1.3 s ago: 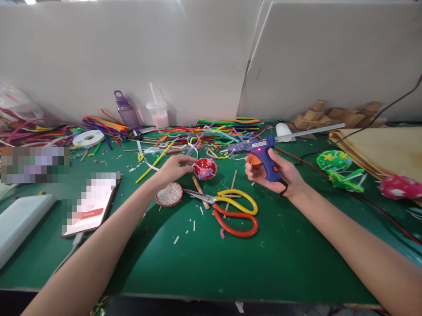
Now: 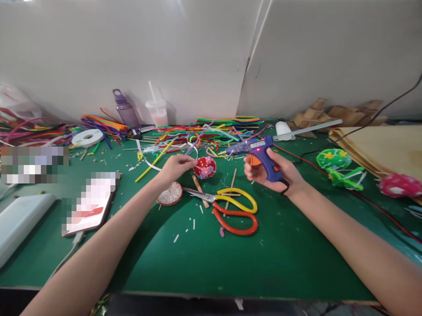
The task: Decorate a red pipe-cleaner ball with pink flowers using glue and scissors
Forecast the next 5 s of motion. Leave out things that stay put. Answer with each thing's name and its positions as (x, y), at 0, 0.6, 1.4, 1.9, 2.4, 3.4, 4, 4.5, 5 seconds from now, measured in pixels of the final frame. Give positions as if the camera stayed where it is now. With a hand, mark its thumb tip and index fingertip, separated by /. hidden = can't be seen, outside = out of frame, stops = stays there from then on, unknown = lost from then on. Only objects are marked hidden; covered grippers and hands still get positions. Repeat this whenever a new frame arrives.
red pipe-cleaner ball with pink flowers: (205, 168) (205, 167) (205, 167) (203, 158) (197, 144) (189, 137) (191, 139) (218, 167) (213, 163)
blue hot glue gun: (260, 150) (259, 151) (262, 149) (254, 174) (246, 172) (247, 168) stops
scissors with yellow and orange handles: (221, 205) (221, 205) (221, 205) (221, 205) (221, 205) (219, 196) (256, 160) (257, 161) (254, 170)
left hand: (200, 162)/(198, 165) (199, 162)/(197, 166) (201, 162)/(198, 166) (196, 156)/(194, 159) (189, 148)/(186, 150) (179, 142)/(176, 144) (182, 144)/(181, 145) (206, 163)/(204, 165) (201, 160)/(200, 161)
right hand: (265, 147)/(248, 161) (264, 147)/(245, 162) (265, 151)/(248, 160) (258, 181)/(252, 173) (247, 176)/(246, 177) (226, 204)/(217, 181) (246, 164)/(250, 141) (253, 165)/(244, 144) (242, 190)/(241, 159)

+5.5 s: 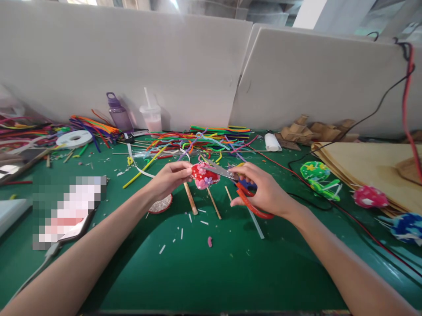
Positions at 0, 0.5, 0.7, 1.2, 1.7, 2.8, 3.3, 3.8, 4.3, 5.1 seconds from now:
red pipe-cleaner ball with pink flowers: (205, 175) (205, 176) (205, 176) (214, 179) (221, 181) (223, 178) (221, 190) (219, 186) (211, 171) (194, 154)
scissors with yellow and orange handles: (241, 182) (241, 182) (241, 182) (254, 169) (243, 177) (245, 177) (243, 181) (243, 180) (251, 173) (239, 186)
left hand: (194, 171)/(192, 173) (195, 172)/(193, 174) (194, 171)/(193, 174) (203, 179)/(207, 178) (207, 191)/(216, 189) (213, 183)/(211, 176) (215, 204)/(220, 168) (214, 199)/(224, 174) (211, 186)/(208, 156) (199, 168)/(187, 143)
right hand: (229, 204)/(228, 173) (229, 206)/(228, 176) (230, 205)/(228, 175) (245, 166)/(242, 163) (232, 177)/(231, 171) (234, 179)/(233, 170) (234, 183)/(229, 175) (233, 179)/(231, 174) (233, 177)/(238, 166) (225, 203)/(229, 182)

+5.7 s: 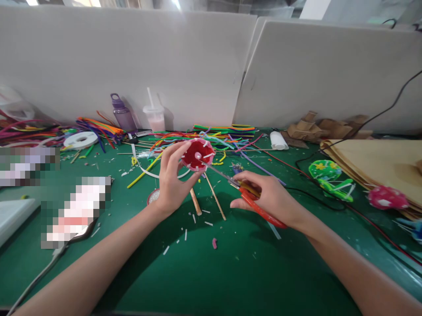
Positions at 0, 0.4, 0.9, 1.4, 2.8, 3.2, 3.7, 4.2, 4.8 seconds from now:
red pipe-cleaner ball with pink flowers: (198, 154) (198, 154) (198, 155) (206, 163) (210, 167) (210, 165) (208, 166) (207, 165) (201, 164)
scissors with yellow and orange handles: (244, 189) (244, 188) (255, 168) (257, 167) (256, 168) (259, 164) (264, 163) (262, 165) (251, 175)
left hand: (204, 171)/(193, 143) (204, 171)/(192, 143) (204, 171)/(190, 141) (209, 178)/(198, 146) (212, 182)/(204, 150) (211, 181)/(203, 149) (210, 180)/(205, 152) (203, 175)/(210, 154) (195, 172)/(214, 156)
right hand: (228, 205)/(231, 187) (229, 204)/(232, 186) (246, 175)/(247, 158) (260, 168)/(247, 152) (260, 167)/(247, 155) (262, 166)/(253, 150) (253, 166)/(256, 149) (254, 168)/(252, 154) (251, 176)/(243, 164)

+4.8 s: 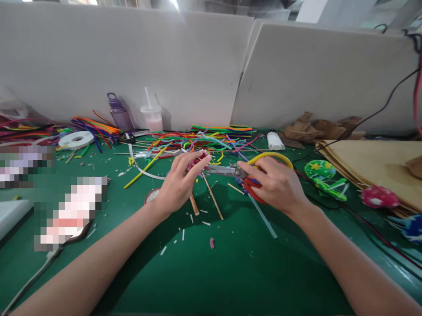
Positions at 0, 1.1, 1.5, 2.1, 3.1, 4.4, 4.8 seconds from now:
red pipe-cleaner ball with pink flowers: (198, 164) (197, 164) (199, 164) (195, 162) (214, 170) (220, 179) (224, 184)
scissors with yellow and orange handles: (248, 175) (249, 171) (245, 175) (253, 166) (250, 174) (249, 177) (248, 178)
left hand: (192, 172)/(212, 156) (193, 171)/(208, 153) (191, 173)/(213, 158) (194, 171)/(198, 147) (205, 182)/(220, 167) (214, 192)/(226, 173) (217, 198)/(232, 175)
right hand: (248, 176)/(240, 164) (247, 174)/(242, 161) (242, 178)/(237, 166) (243, 171)/(247, 156) (235, 180)/(234, 167) (233, 182)/(233, 165) (232, 183)/(233, 167)

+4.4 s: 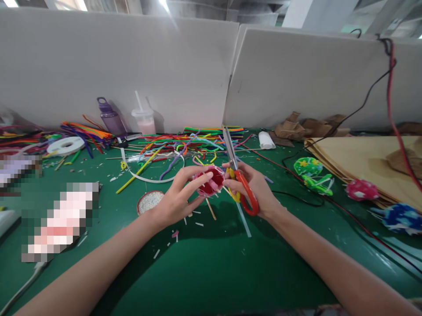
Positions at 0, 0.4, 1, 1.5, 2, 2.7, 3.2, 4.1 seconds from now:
red pipe-cleaner ball with pink flowers: (210, 181) (215, 185) (216, 183) (213, 186) (208, 184) (201, 173) (189, 164) (189, 166)
scissors with yellow and orange handles: (238, 177) (237, 178) (239, 177) (235, 183) (232, 185) (244, 170) (242, 172) (240, 172)
left hand: (205, 193)/(214, 175) (209, 199)/(221, 177) (204, 184)/(202, 191) (205, 189)/(203, 199) (199, 184)/(198, 194) (190, 175)/(189, 190) (182, 170)/(181, 174) (181, 169)/(180, 172)
right hand: (223, 183)/(224, 167) (222, 185)/(223, 168) (225, 182)/(227, 166) (225, 185)/(223, 171) (223, 187)/(222, 173) (231, 175)/(234, 159) (240, 173)/(234, 161) (237, 175)/(233, 165)

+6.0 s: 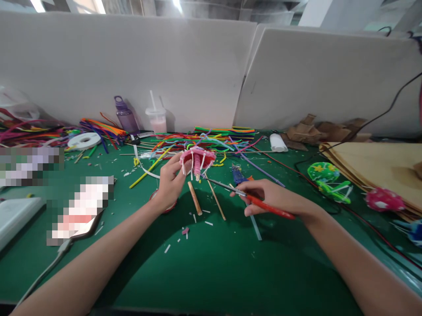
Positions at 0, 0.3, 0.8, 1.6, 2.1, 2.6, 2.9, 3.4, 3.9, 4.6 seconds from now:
red pipe-cleaner ball with pink flowers: (198, 159) (199, 159) (199, 160) (202, 165) (205, 168) (200, 166) (203, 167) (203, 168) (203, 168) (199, 164)
scissors with yellow and orange handles: (247, 197) (247, 198) (246, 194) (242, 181) stops
left hand: (191, 161)/(187, 178) (193, 162)/(188, 179) (191, 163)/(192, 176) (193, 168)/(194, 171) (196, 171)/(195, 175) (192, 168)/(192, 172) (193, 170)/(194, 174) (194, 171)/(195, 175) (194, 171)/(195, 175) (190, 167)/(191, 179)
right hand: (241, 214)/(233, 199) (240, 216)/(233, 202) (238, 210)/(232, 189) (240, 184)/(235, 172) stops

